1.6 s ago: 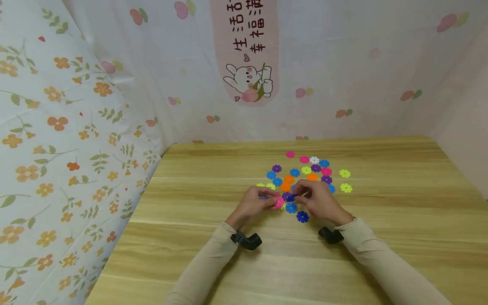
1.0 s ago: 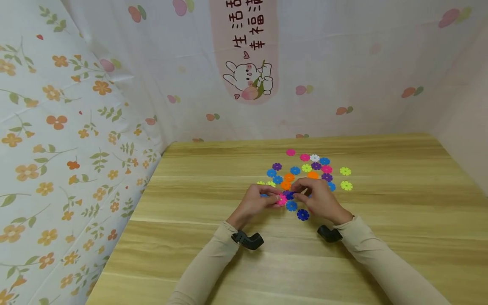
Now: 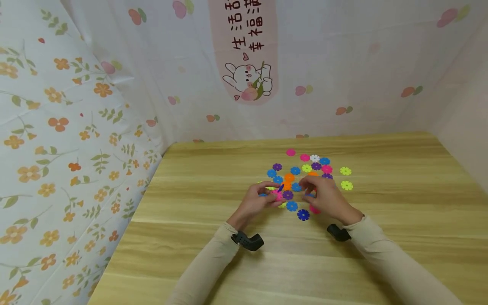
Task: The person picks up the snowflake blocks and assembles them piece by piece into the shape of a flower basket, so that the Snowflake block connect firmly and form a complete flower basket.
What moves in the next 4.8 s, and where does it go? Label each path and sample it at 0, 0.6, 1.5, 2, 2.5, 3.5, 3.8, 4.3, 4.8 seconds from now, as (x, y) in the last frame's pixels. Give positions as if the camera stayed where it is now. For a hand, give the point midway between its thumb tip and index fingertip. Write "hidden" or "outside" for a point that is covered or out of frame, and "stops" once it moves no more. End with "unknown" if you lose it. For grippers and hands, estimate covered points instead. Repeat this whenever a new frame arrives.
snowflake block assembly with pink center: (278, 196) (273, 195) (283, 203) (277, 199) (280, 199) (284, 204) (287, 203) (288, 204) (289, 208)
dark blue snowflake block: (303, 215) (301, 211) (287, 196) (279, 193) (279, 192) hidden hidden hidden hidden
pink snowflake block: hidden (331, 197) (331, 197) (331, 197) (331, 197) (328, 197) (314, 199) (295, 198) (292, 202)
left hand: (282, 192) (277, 190) (288, 196) (280, 198) (284, 194) (291, 204) (293, 202) stops
right hand: (301, 195) (301, 213) (291, 197) (311, 188) (330, 198) (331, 198) (317, 197) (299, 198) (295, 205)

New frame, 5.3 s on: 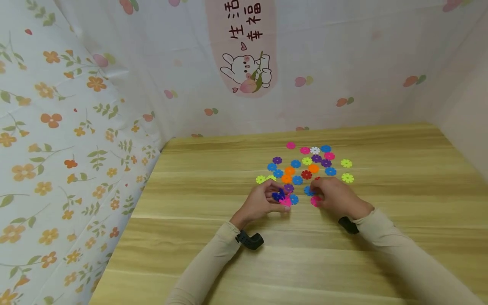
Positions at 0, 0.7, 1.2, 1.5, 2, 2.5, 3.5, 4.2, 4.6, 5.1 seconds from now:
pink snowflake block: (316, 201) (308, 198) (295, 190) (294, 190) (292, 191) hidden hidden hidden hidden hidden
light blue snowflake block: (309, 191) (309, 191) hidden hidden hidden hidden (301, 193) (295, 192) (291, 190) hidden
left hand: (289, 200) (294, 194) (296, 193) (295, 193) (297, 195) (295, 199) (300, 197) (298, 195) (293, 193) (293, 189)
right hand: (316, 199) (310, 197) (299, 190) (298, 191) (297, 193) (300, 190) (306, 192) (298, 194) (296, 190) (293, 199)

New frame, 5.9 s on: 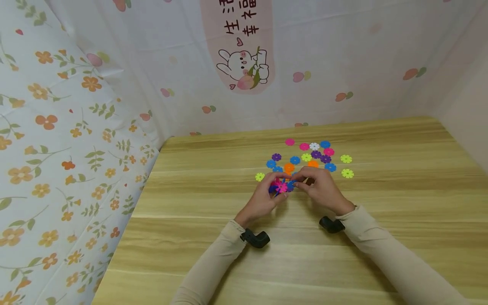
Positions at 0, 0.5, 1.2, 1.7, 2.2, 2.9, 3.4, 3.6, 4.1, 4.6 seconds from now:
snowflake block assembly with pink center: (281, 187) (280, 188) (272, 192) (270, 192) (273, 191) (277, 191) stops
left hand: (292, 186) (292, 186) (284, 190) (282, 193) (287, 190) (291, 187) (293, 189) (294, 189) stops
right hand: (296, 183) (294, 185) (294, 183) (290, 189) (287, 186) (290, 185) (319, 177) (320, 176) (324, 184) (324, 183)

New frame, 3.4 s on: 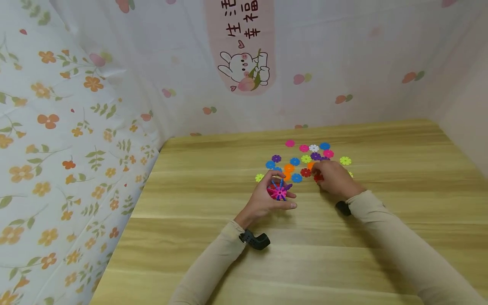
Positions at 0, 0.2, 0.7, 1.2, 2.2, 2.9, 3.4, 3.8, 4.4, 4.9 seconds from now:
snowflake block assembly with pink center: (279, 192) (278, 190) (280, 192) (281, 192) (286, 189) (283, 188) (287, 182) (291, 186) (290, 193) (288, 193)
red snowflake block: (318, 177) (317, 178) (320, 185) (320, 182) (305, 184) (293, 189) (296, 178) (299, 181) hidden hidden
neon yellow snowflake block: (351, 175) (351, 175) (351, 175) (351, 175) (351, 175) (351, 175) (351, 175) (351, 175) (346, 174) (330, 179)
left hand: (293, 190) (294, 190) (296, 193) (297, 193) (301, 189) (299, 188) (283, 166) (285, 171) (292, 184) (293, 180)
right hand: (319, 179) (320, 178) (323, 186) (323, 184) (310, 184) (298, 191) (302, 181) (304, 184) (347, 175) (334, 180)

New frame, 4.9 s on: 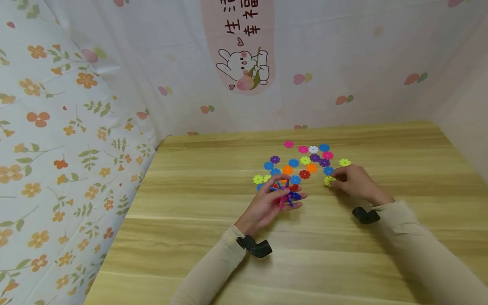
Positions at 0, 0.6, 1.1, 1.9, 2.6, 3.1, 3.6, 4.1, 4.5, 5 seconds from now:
snowflake block assembly with pink center: (287, 196) (288, 197) (289, 198) (282, 196) (282, 199) (283, 197) (285, 196) (285, 196) (286, 196) (287, 178)
neon yellow snowflake block: (329, 181) (301, 181) (301, 187) (295, 198) (294, 203) (295, 202) (298, 201) (298, 202) (300, 204) (297, 189)
neon yellow snowflake block: (345, 163) (345, 163) (345, 163) (345, 163) (341, 166) (304, 184) (301, 187) (301, 186) (300, 190) (304, 179)
left hand: (292, 183) (292, 183) (296, 188) (285, 181) (290, 186) (291, 184) (291, 183) (293, 184) (296, 186) (286, 172)
right hand: (334, 183) (303, 181) (301, 186) (319, 180) (341, 169) (307, 181) (306, 186) (305, 185) (305, 191) (308, 180)

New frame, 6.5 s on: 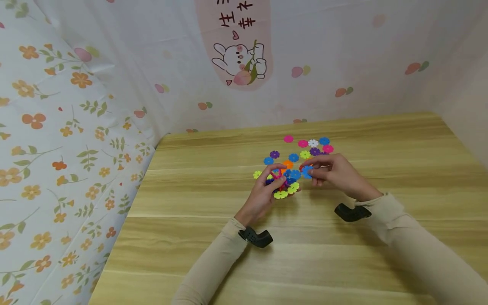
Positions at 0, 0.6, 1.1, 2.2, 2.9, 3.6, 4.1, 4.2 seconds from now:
snowflake block assembly with pink center: (281, 181) (283, 183) (285, 184) (277, 184) (279, 186) (283, 187) (287, 169) (286, 169)
neon yellow snowflake block: (281, 194) (284, 197) (288, 200) (272, 199) (274, 199) (277, 202) (271, 172) hidden
neon yellow snowflake block: (293, 188) (296, 190) (299, 193) (283, 197) (284, 197) (289, 201) (286, 179) (279, 180)
light blue snowflake block: (307, 172) (299, 177) (298, 181) (291, 188) (290, 186) (297, 190) (297, 178) (290, 180)
light blue snowflake block: (295, 175) (295, 175) (295, 175) (295, 175) (299, 175) (296, 177) (303, 169) (301, 172)
right hand: (309, 170) (304, 175) (303, 179) (311, 169) (299, 177) (299, 178) (304, 169) (302, 172)

